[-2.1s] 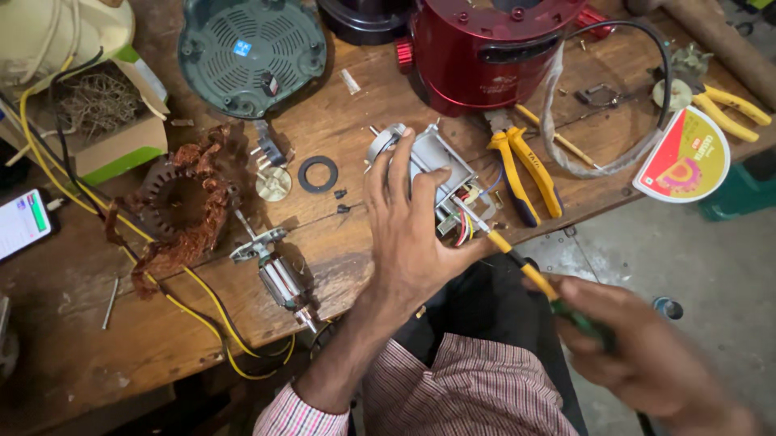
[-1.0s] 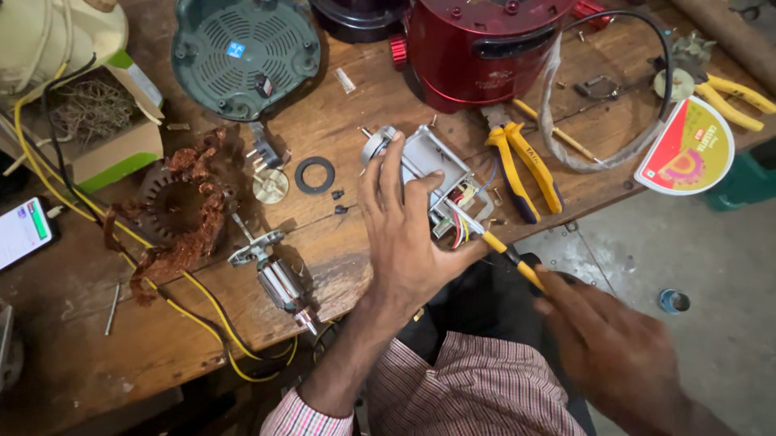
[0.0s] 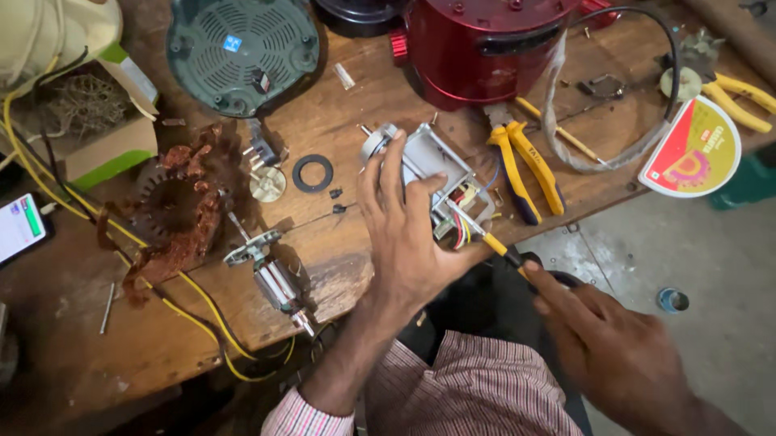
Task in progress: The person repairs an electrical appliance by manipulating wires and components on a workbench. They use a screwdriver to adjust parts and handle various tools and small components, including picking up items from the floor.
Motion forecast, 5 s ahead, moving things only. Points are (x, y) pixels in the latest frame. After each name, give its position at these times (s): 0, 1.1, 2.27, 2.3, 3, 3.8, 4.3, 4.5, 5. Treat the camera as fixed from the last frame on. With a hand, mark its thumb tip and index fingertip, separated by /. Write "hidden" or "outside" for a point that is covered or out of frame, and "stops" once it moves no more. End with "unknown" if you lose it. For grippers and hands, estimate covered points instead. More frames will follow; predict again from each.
yellow and green screwdriver: (524, 271) (532, 275) (511, 300) (510, 300) (510, 295) (520, 281) (530, 273) (535, 269) (527, 278)
left hand: (491, 231)/(437, 175) (487, 234)/(436, 180) (471, 252)/(462, 153) (472, 251)/(462, 153) (476, 240)/(459, 153) (478, 236)/(455, 152) (482, 239)/(452, 143) stops
right hand: (543, 319)/(538, 277) (553, 309)/(556, 271) (524, 342)/(518, 298) (523, 342)/(517, 298) (521, 333)/(525, 301) (537, 307)/(535, 281) (568, 280)/(555, 278) (555, 305)/(562, 282) (546, 300)/(552, 281)

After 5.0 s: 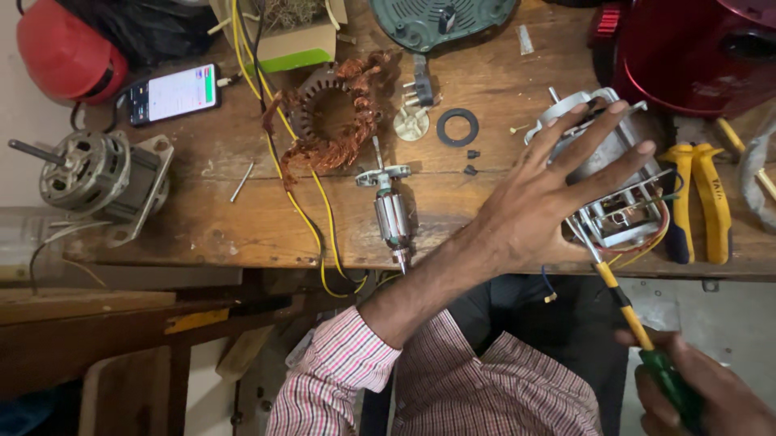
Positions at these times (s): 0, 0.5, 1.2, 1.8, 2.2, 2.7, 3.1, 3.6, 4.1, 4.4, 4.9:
yellow and green screwdriver: (633, 320) (625, 317) (626, 319) (625, 314) (625, 311) (617, 314) (622, 311) (622, 320) (625, 320) (624, 318) (531, 274)
left hand: (622, 263)/(660, 147) (621, 260)/(655, 146) (617, 265)/(648, 155) (621, 269)/(654, 154) (616, 265)/(656, 153) (610, 234)/(651, 153) (623, 249)/(656, 150) (624, 266)/(656, 151) (624, 268)/(655, 150) (625, 264)/(647, 156) (635, 248)/(653, 154)
right hand: (650, 351)/(663, 335) (644, 350)/(653, 333) (637, 348)/(642, 334) (633, 355)/(654, 333) (640, 367)/(654, 337) (637, 352)/(641, 326) (619, 349)/(650, 323) (645, 343)/(643, 327) (636, 340)/(610, 322) (622, 332)/(587, 319) (537, 327)/(552, 286)

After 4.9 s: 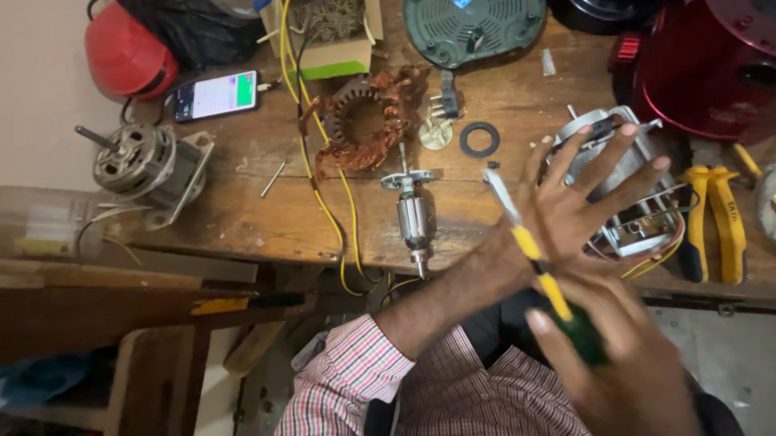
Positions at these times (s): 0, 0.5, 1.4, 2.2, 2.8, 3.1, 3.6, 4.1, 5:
yellow and green screwdriver: (546, 279) (512, 243) (647, 334) (651, 327) (650, 319) (650, 322) (649, 317) (650, 309) outside
silver electric motor with wires: (622, 182) (623, 183) (610, 185) (607, 185) (600, 184) (605, 181) (621, 178) (623, 177) (552, 175)
left hand: (649, 262)/(668, 169) (641, 263)/(662, 173) (643, 264)/(664, 170) (644, 267)/(665, 172) (652, 267)/(652, 167) (656, 252)/(659, 162) (650, 269)/(650, 168) (656, 278)/(646, 170) unknown
right hand: (550, 330)/(566, 290) (522, 269)/(528, 241) (639, 389)/(658, 353) (640, 381)/(653, 344) (640, 371)/(661, 332) (651, 371)/(671, 342) (645, 347)/(654, 334) (650, 321)/(654, 306) (750, 435)/outside

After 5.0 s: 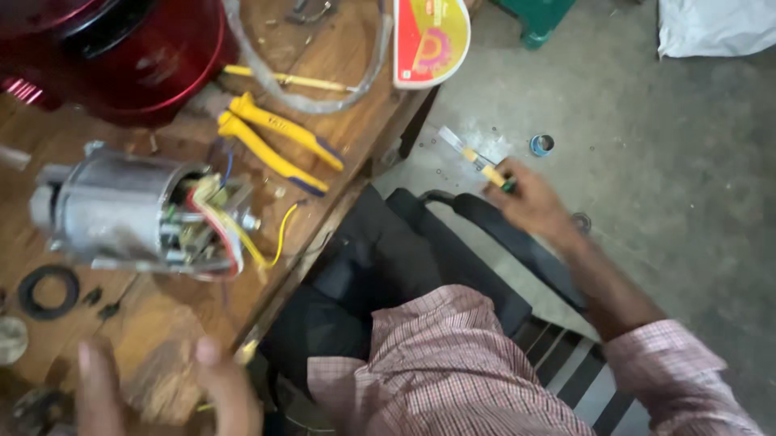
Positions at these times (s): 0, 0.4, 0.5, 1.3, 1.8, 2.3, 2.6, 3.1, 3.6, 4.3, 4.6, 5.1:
yellow and green screwdriver: (487, 171) (466, 179) (478, 190) (667, 391) (615, 292) (543, 246) (544, 248) (544, 235) (543, 252) stops
right hand: (483, 190)/(493, 182) (463, 213)/(476, 179) (475, 221)/(485, 188) (649, 422)/(660, 400) (614, 297)/(620, 304) (534, 243)/(541, 242) (524, 248)/(525, 246) (518, 235)/(523, 232) (473, 193)/(474, 190) (479, 185)/(478, 180) (481, 178)/(477, 178) (476, 212)/(474, 205)

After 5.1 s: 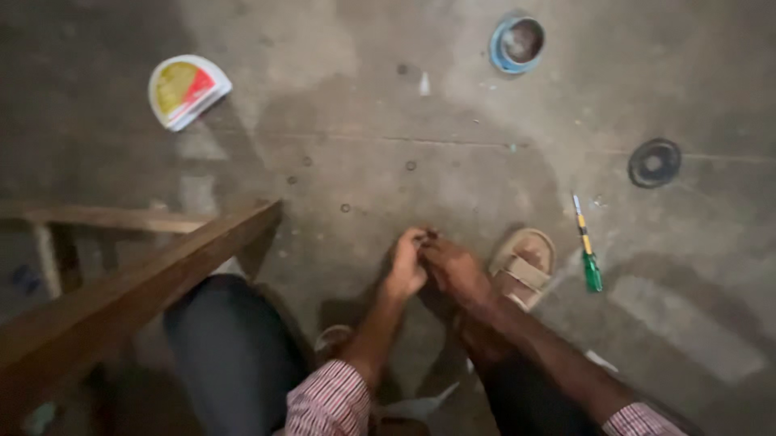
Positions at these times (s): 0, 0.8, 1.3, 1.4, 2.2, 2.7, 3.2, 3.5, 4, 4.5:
bunch of small black washers: (424, 241) (374, 241) (326, 222) (329, 220) (333, 219) (352, 217) (347, 212) (311, 219) (287, 207) (296, 201)
left hand: (426, 216)/(439, 217) (392, 225)/(381, 222) (346, 195)/(339, 184) (345, 194)/(337, 183) (349, 200)/(343, 190) (363, 212)/(355, 197) (364, 207)/(348, 198) (322, 194)/(317, 192) (287, 181)/(284, 182) (291, 184)/(290, 192)
right hand: (430, 253)/(422, 239) (458, 207)/(464, 201) (397, 186)/(388, 177) (395, 186)/(389, 179) (378, 215)/(375, 205) (372, 207)/(368, 204) (280, 168)/(276, 155) (271, 168)/(272, 163) (254, 180)/(258, 176) (269, 180)/(262, 172)

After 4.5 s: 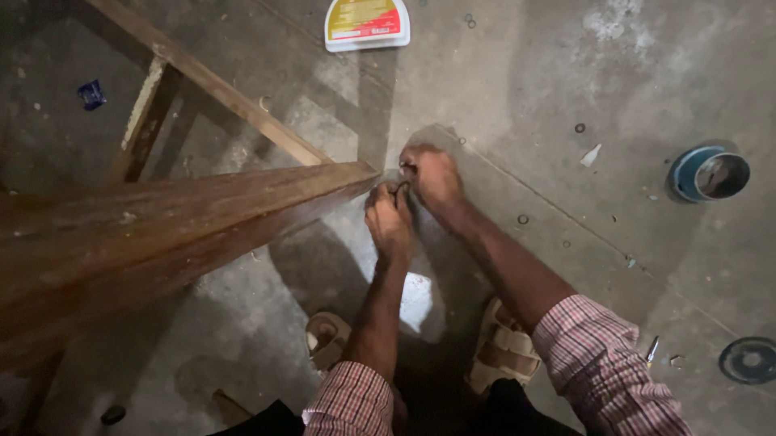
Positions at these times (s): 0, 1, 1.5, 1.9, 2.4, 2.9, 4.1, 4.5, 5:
bunch of small black washers: (398, 191) (457, 233) (473, 150) (460, 149) (525, 227) (534, 248) (560, 265) (562, 272) (528, 256)
small black ring washer: hidden outside outside outside outside outside (595, 267) hidden hidden
left hand: (405, 173)/(396, 179) (466, 200)/(472, 205) (497, 123)/(483, 106) (493, 134)/(475, 136) (537, 209)/(541, 203) (544, 219)/(554, 231) (565, 238)/(578, 251) (574, 242)/(585, 258) (533, 227)/(544, 242)
right hand: (391, 159)/(391, 148) (511, 231)/(517, 215) (534, 209)/(538, 209) (567, 253)/(565, 245) (566, 243)/(571, 242) (631, 245)/(632, 233) (617, 273)/(620, 264) outside outside

